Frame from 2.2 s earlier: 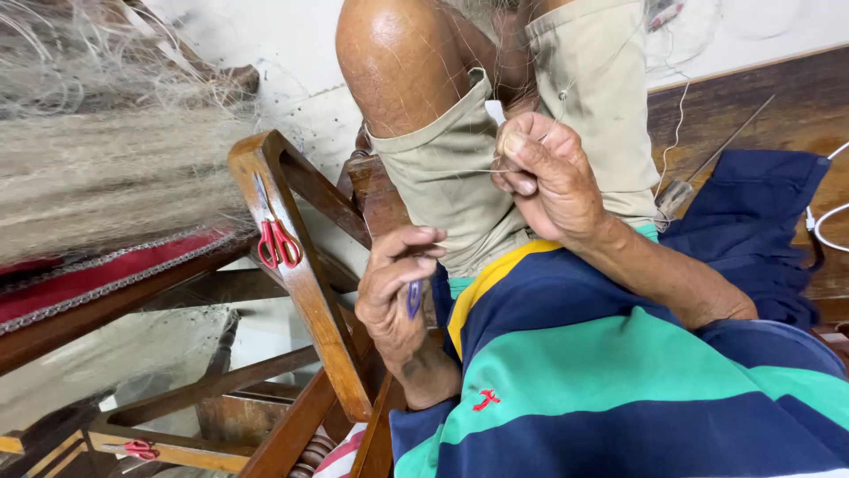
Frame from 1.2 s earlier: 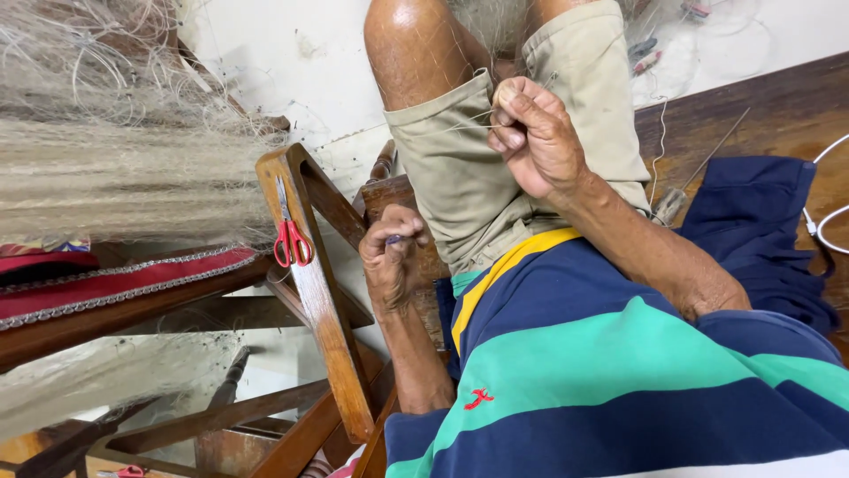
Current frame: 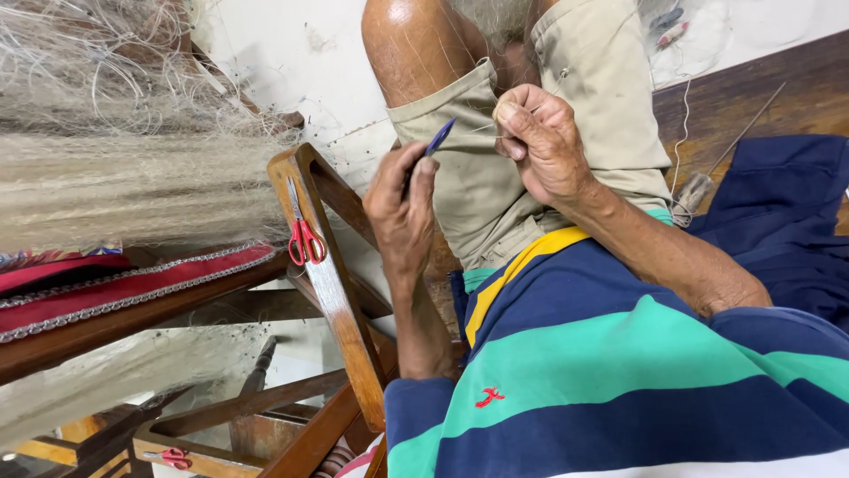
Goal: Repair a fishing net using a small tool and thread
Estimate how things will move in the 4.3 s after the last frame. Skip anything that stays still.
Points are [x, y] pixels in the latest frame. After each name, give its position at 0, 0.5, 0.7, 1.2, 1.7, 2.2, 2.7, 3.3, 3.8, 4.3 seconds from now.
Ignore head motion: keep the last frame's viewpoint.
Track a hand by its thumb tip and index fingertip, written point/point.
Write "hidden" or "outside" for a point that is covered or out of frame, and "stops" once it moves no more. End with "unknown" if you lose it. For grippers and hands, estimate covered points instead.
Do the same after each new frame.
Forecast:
blue netting needle: [434, 143] [464, 105] [467, 106] [469, 117] [493, 114] [530, 119] [603, 179] [662, 260] [622, 257] [564, 263]
translucent nylon fishing net: [501, 64] [502, 71] [500, 73] [499, 75] [505, 70] [506, 60] [504, 75] [495, 94] [498, 90] [508, 80]
left hand: [431, 165]/[426, 143] [405, 101]/[435, 85] [422, 97]/[440, 91] [432, 102]/[441, 107] [464, 111]/[469, 98] [522, 120]/[522, 87] [536, 160]/[580, 159] [628, 231]/[650, 227] [612, 239]/[622, 221] [575, 251]/[585, 237]
right hand: [504, 109]/[504, 118] [505, 113]/[503, 121] [507, 113]/[504, 121] [504, 114]/[502, 122] [501, 119]/[501, 120] [502, 125]/[508, 126] [501, 129]/[493, 130] [500, 131]/[500, 136] [503, 129]/[506, 136] [509, 129]/[508, 134]

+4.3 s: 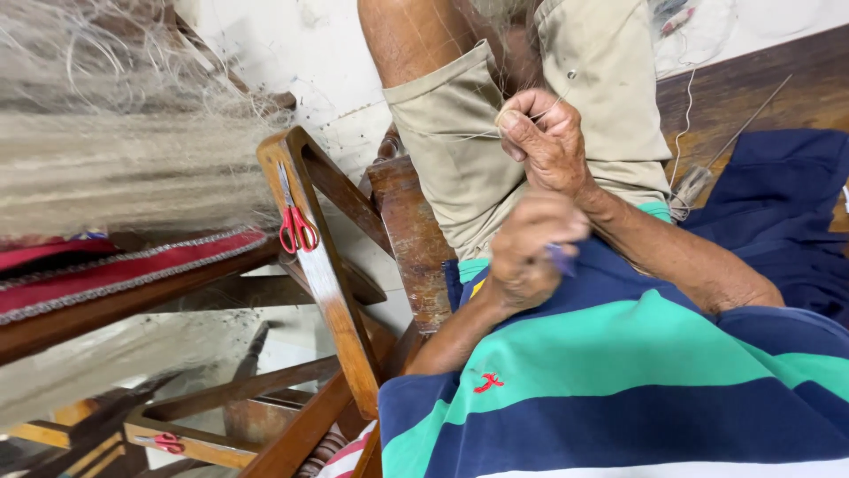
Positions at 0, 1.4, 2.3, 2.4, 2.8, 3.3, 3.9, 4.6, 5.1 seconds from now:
blue netting needle: [558, 258] [423, 139] [437, 146] [433, 142] [435, 160] [430, 151] [410, 136] stops
translucent nylon fishing net: [507, 64] [493, 81] [500, 70] stops
left hand: [571, 245]/[581, 231] [430, 150]/[452, 150] [445, 153]/[471, 147] [440, 151]/[462, 147] [434, 160]/[461, 153] [428, 148]/[457, 140] [404, 132]/[431, 120] [419, 130]/[441, 120] [415, 132]/[438, 126]
right hand: [506, 116]/[505, 122] [483, 118]/[482, 129] [485, 103]/[483, 110] [486, 102]/[485, 110] [499, 98]/[496, 108] [500, 94]/[496, 104] [490, 105]/[491, 108] [492, 100]/[494, 105] [493, 94]/[496, 100]

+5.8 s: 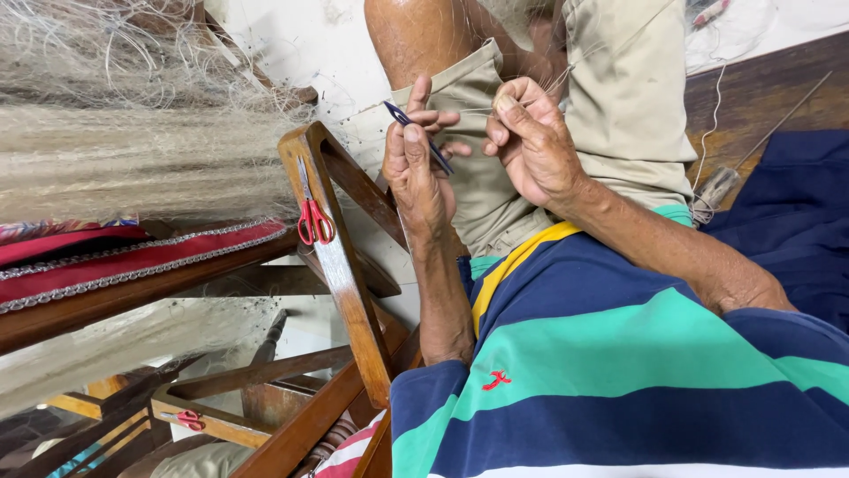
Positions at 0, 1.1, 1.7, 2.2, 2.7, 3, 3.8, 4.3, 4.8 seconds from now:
blue netting needle: [415, 133] [418, 131] [426, 123] [433, 124] [439, 115] [422, 127] [431, 153] [464, 107] [504, 79]
translucent nylon fishing net: [512, 69] [513, 68] [512, 66] [512, 66] [510, 63] [508, 62] [490, 49] [524, 38] [535, 43]
left hand: [414, 128]/[436, 117] [419, 129]/[440, 119] [427, 123]/[451, 116] [443, 135]/[466, 125] [449, 129]/[469, 120] [426, 129]/[452, 118] [438, 151]/[448, 140] [468, 113]/[484, 109] [517, 75]/[524, 61]
right hand: [502, 99]/[508, 103] [502, 100]/[508, 102] [501, 97]/[507, 99] [499, 96]/[505, 100] [498, 96]/[503, 97] [498, 92]/[503, 98] [490, 78]/[497, 85] [527, 62]/[529, 70] [546, 63]/[548, 72]

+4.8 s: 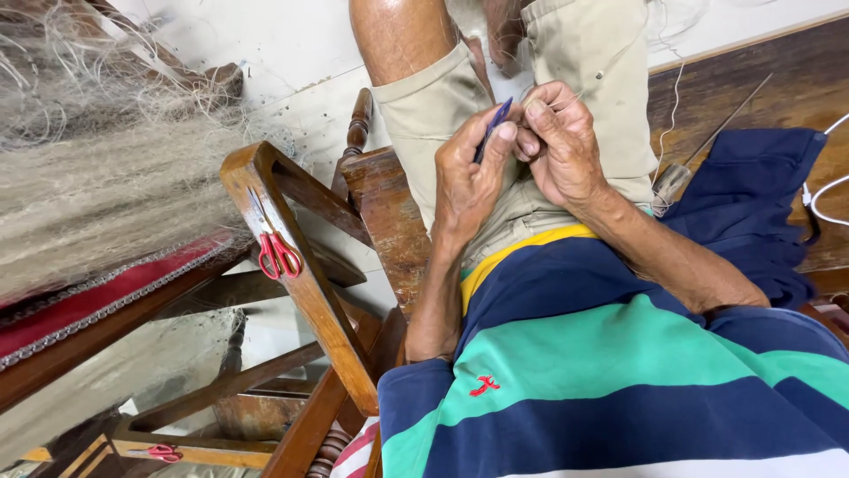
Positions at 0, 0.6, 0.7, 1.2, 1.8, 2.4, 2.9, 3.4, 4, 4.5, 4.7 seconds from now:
blue netting needle: [492, 129] [507, 116] [505, 123] [495, 132] [480, 124] [486, 108] [473, 140] [488, 161] [488, 155] [453, 182] [441, 208]
translucent nylon fishing net: [520, 80] [531, 73] [529, 70] [518, 72] [513, 70] [514, 65] [511, 85] [523, 100] [526, 105] [520, 103] [519, 106]
left hand: [508, 129]/[513, 107] [520, 119]/[521, 76] [515, 125]/[513, 74] [507, 132]/[489, 81] [501, 112]/[507, 97] [501, 104]/[507, 67] [493, 130]/[500, 94] [508, 154]/[513, 119] [503, 152]/[508, 114] [471, 172]/[468, 140] [460, 200]/[458, 164]
right hand: [534, 104]/[533, 109] [537, 105]/[539, 109] [529, 104]/[526, 107] [514, 106]/[509, 107] [520, 104]/[515, 105] [520, 98]/[517, 103] [518, 120]/[519, 120] [528, 135]/[524, 134] [533, 143]/[522, 133] [527, 136]/[515, 131] [523, 138]/[513, 131]

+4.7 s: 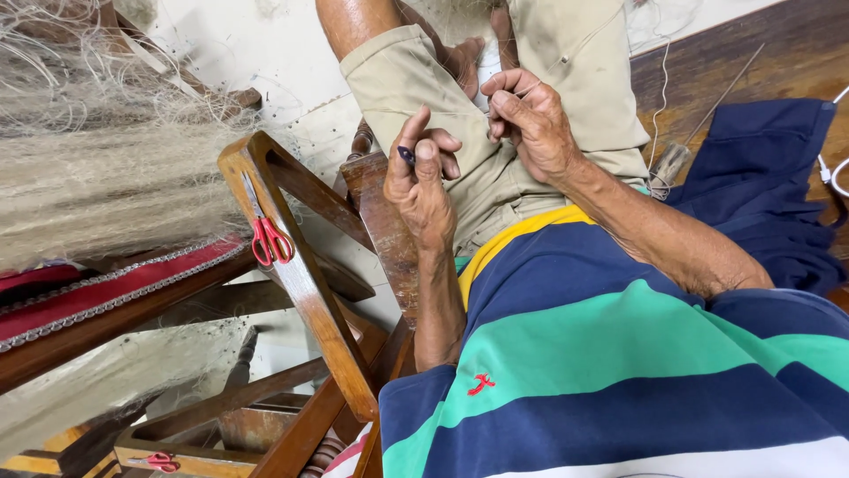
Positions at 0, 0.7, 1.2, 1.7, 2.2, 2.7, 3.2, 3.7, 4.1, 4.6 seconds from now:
blue netting needle: [407, 157] [433, 177] [446, 177] [468, 185] [505, 182] [514, 191] [514, 196] [515, 200] [523, 203] [529, 207]
left hand: [423, 145]/[424, 114] [450, 171]/[460, 147] [461, 172]/[478, 156] [487, 186]/[505, 170] [521, 184]/[543, 172] [533, 189]/[551, 176] [531, 192]/[550, 181] [534, 197]/[553, 186] [539, 201]/[560, 190] [544, 208]/[564, 195]
right hand: [494, 95]/[486, 92] [501, 94]/[493, 85] [500, 95]/[507, 83] [511, 93]/[509, 89] [526, 82]/[507, 83] [515, 93]/[506, 89] [499, 82]/[496, 91] [496, 90]/[489, 92] [496, 87]/[492, 96] [497, 90]/[500, 95]

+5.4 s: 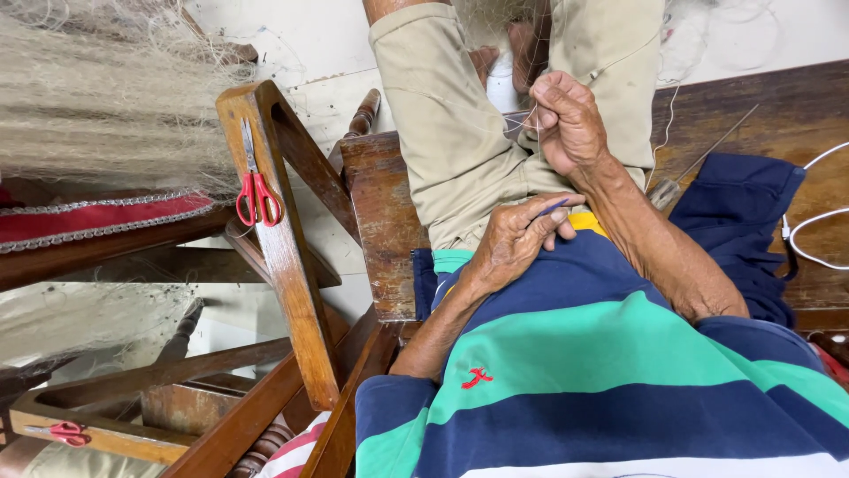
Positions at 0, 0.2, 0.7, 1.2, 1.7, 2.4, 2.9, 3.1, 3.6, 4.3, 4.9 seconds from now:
blue netting needle: [549, 210] [556, 211] [563, 212] [542, 203] [522, 160] [520, 135] [519, 135] [519, 135] [516, 132] [501, 128] [492, 136]
translucent nylon fishing net: [528, 64] [526, 62] [530, 59] [538, 58] [538, 66] [537, 73] [534, 75] [533, 77] [532, 79] [526, 89] [527, 89]
left hand: [561, 213]/[582, 196] [566, 218]/[586, 203] [573, 216]/[591, 204] [554, 207]/[573, 197] [521, 174]/[534, 180] [514, 151]/[515, 146] [514, 146]/[515, 140] [512, 144]/[514, 140] [509, 142]/[510, 137] [495, 133]/[509, 142] [492, 138]/[460, 132]
right hand: [537, 87]/[541, 89] [535, 87]/[539, 94] [557, 81]/[563, 96] [562, 87]/[560, 94] [565, 91]/[558, 95] [556, 101]/[549, 104] [549, 107]/[541, 111] [542, 112]/[534, 115] [535, 124]/[527, 119] [520, 149]/[519, 122] [547, 126]/[514, 119]

